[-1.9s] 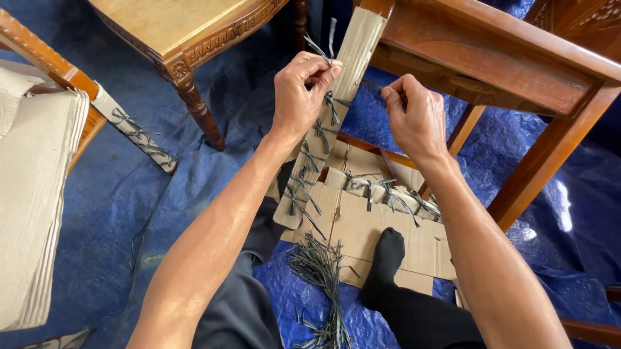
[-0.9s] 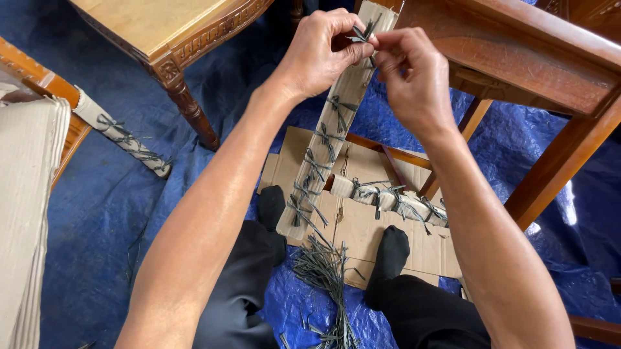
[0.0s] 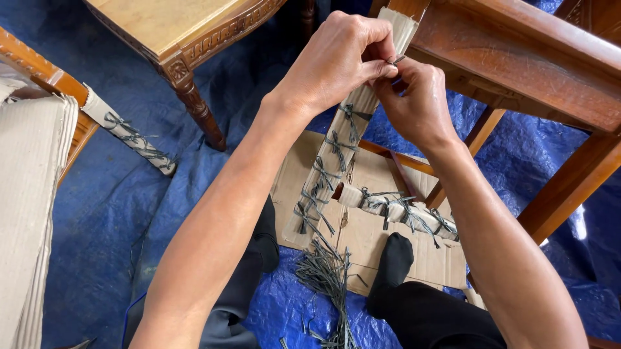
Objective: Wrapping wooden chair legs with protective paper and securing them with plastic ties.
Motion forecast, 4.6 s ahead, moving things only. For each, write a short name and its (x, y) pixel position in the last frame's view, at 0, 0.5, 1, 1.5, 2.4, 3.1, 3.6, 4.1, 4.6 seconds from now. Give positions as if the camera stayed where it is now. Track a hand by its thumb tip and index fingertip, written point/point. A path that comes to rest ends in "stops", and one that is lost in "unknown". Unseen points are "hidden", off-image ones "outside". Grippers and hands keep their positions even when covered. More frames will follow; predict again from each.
dark plastic tie strip: (394, 62) (377, 72) (377, 82) (370, 62) (359, 60) (367, 63) (367, 70) (370, 68) (371, 65)
left hand: (398, 69)/(387, 58) (365, 50)/(366, 58) (377, 53)/(356, 86) (371, 50)/(367, 61) (366, 67)/(351, 63) (360, 68)/(356, 63) (363, 67)/(368, 57) (371, 67)/(368, 61) (370, 50)/(375, 44)
right hand: (372, 76)/(375, 76) (370, 76)/(364, 75) (376, 83)/(379, 74) (376, 72)/(387, 72) (362, 55)/(368, 59) (368, 60)/(371, 61) (369, 66)/(375, 63) (381, 70)/(382, 64) (381, 60)/(383, 59)

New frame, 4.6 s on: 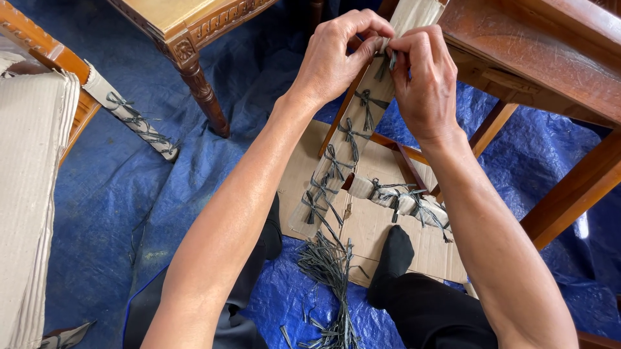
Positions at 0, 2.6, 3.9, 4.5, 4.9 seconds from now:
dark plastic tie strip: hidden hidden (315, 224) (314, 224) (310, 210)
bundle of dark plastic ties: (334, 280) (325, 276) (314, 261) stops
right hand: (395, 51)/(398, 50) (324, 277)/(331, 270) (317, 270)/(318, 261) stops

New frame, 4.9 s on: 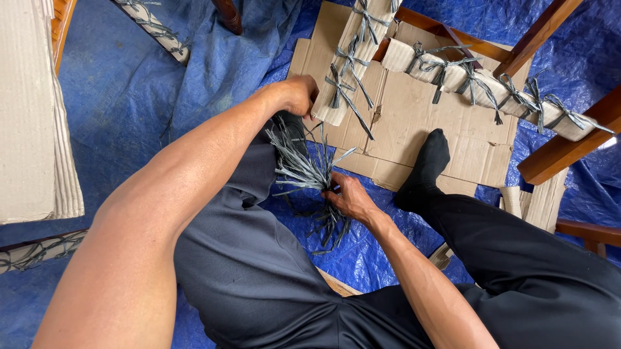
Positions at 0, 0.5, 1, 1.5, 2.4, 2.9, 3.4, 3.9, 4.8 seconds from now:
dark plastic tie strip: (316, 130) outside outside outside outside outside outside outside outside
bundle of dark plastic ties: (322, 184) (355, 216) (353, 208) stops
left hand: (314, 117)/(318, 113) outside outside outside outside outside outside outside outside
right hand: (324, 194)/(327, 186) (350, 213)/(357, 202) outside outside outside outside outside outside outside

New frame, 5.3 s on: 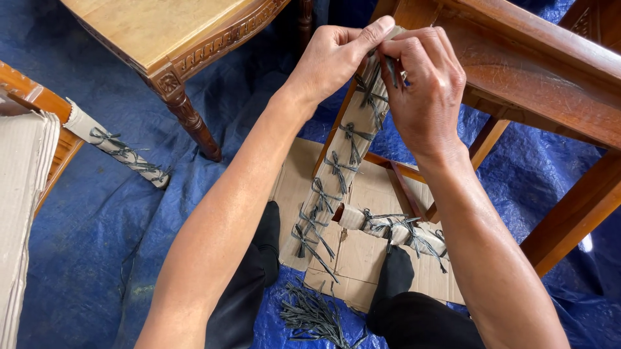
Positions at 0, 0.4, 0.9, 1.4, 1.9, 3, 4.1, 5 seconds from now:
dark plastic tie strip: (387, 60) (381, 48) (383, 61) (370, 40) (381, 40) (387, 48) stops
left hand: (380, 32)/(373, 66) (333, 6)/(350, 17) (330, 26)/(336, 39) (363, 4)/(377, 5) (376, 49)/(374, 38) (380, 46)/(375, 42) (381, 56)/(381, 60) (384, 58)/(383, 53)
right hand: (380, 55)/(388, 51) (399, 62)/(406, 66) (407, 52)/(409, 61) (379, 43)/(381, 41) (383, 42)/(390, 42) (388, 55)/(393, 45) (389, 53)/(394, 51) (391, 54)/(393, 51)

